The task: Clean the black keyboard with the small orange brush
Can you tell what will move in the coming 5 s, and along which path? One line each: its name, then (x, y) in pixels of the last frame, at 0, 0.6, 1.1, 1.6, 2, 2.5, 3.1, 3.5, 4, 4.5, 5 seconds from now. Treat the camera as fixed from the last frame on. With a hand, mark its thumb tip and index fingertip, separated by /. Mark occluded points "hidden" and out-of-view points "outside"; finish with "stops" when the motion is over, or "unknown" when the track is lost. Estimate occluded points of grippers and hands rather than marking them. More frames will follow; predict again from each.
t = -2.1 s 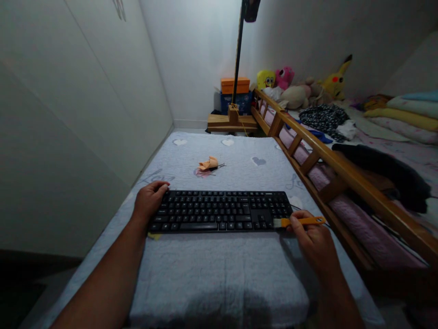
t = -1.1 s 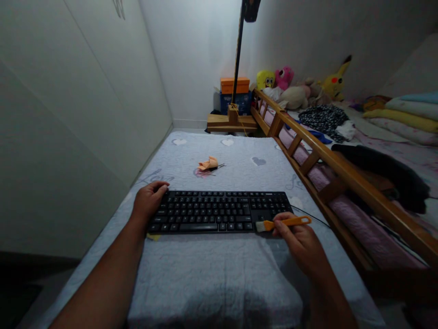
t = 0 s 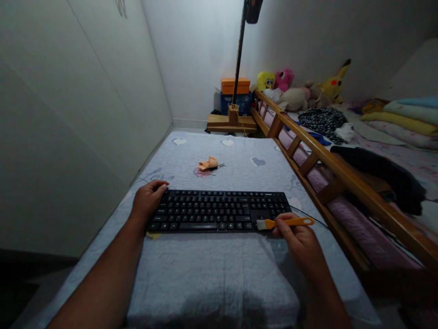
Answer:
small orange brush: (285, 223) (330, 227) (283, 225) (300, 222) (287, 227) (289, 229) (290, 230) (284, 226) (281, 227) (302, 212) (287, 206)
right hand: (278, 219)/(276, 228) (319, 223)/(316, 231) (276, 221)/(274, 225) (291, 218)/(289, 223) (280, 222)/(280, 230) (281, 222)/(281, 231) (281, 223)/(281, 233) (279, 221)/(277, 228) (276, 222)/(274, 229) (293, 208)/(292, 209) (281, 202)/(281, 209)

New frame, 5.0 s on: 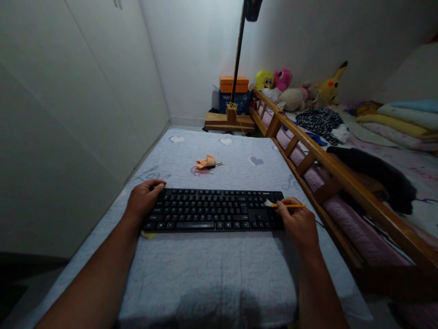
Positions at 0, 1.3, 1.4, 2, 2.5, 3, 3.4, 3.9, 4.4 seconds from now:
small orange brush: (285, 206) (301, 214) (297, 206) (301, 222) (302, 222) (295, 201) (312, 216) (304, 214) (309, 204)
right hand: (279, 201)/(278, 208) (292, 209)/(290, 216) (289, 201)/(287, 207) (294, 216)/(294, 226) (295, 216)/(295, 227) (290, 198)/(288, 204) (303, 209)/(303, 220) (296, 210)/(295, 218) (301, 200)/(298, 205)

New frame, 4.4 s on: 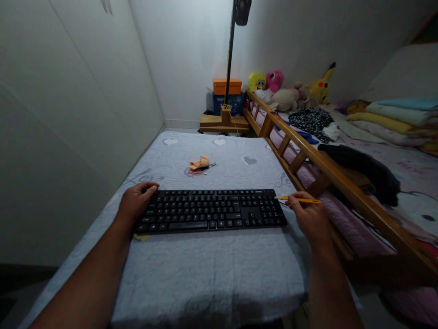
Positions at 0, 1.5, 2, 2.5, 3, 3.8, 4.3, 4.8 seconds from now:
small orange brush: (298, 199) (292, 203) (283, 191) (279, 194) (299, 193) (296, 194) (289, 198) (281, 201)
right hand: (291, 196)/(289, 201) (285, 200)/(283, 205) (278, 189)/(275, 194) (274, 190)/(273, 195) (292, 191)/(289, 196) (288, 191)/(286, 196) (284, 195)/(283, 202) (277, 197)/(276, 203)

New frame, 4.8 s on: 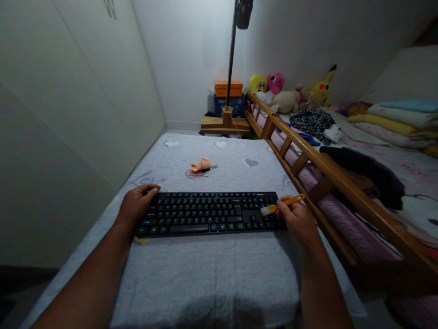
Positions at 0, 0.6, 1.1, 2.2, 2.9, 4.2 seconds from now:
small orange brush: (283, 204) (295, 200) (306, 214) (287, 211) (289, 217) (268, 195)
right hand: (279, 201)/(278, 206) (289, 197)/(288, 202) (299, 211)/(299, 220) (283, 208)/(280, 214) (284, 214)/(283, 220) (266, 192)/(264, 197)

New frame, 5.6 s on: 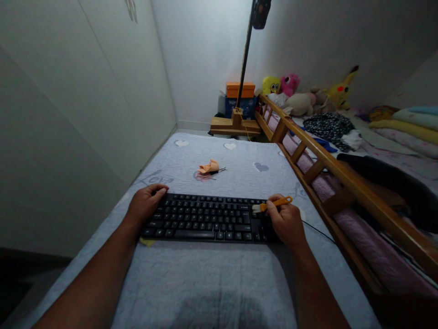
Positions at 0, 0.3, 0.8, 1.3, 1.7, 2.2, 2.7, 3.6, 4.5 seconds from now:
small orange brush: (272, 205) (276, 203) (283, 203) (292, 202) (272, 201) (280, 200) (291, 198) (265, 207) (265, 204)
right hand: (270, 201)/(268, 206) (271, 200)/(269, 206) (277, 199)/(275, 205) (286, 199)/(283, 203) (268, 198)/(265, 201) (274, 197)/(272, 202) (285, 196)/(282, 199) (261, 205)/(257, 210) (262, 203)/(257, 206)

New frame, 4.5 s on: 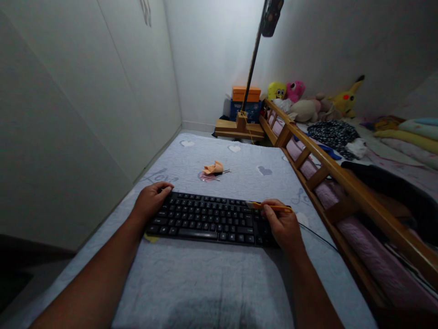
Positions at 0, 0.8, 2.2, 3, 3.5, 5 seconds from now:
small orange brush: (269, 207) (267, 217) (270, 219) (273, 207) (255, 200) (261, 199)
right hand: (266, 206)/(261, 209) (265, 211)/(263, 220) (265, 217)/(263, 222) (268, 205)/(264, 206) (251, 198)/(248, 201) (259, 197)/(256, 199)

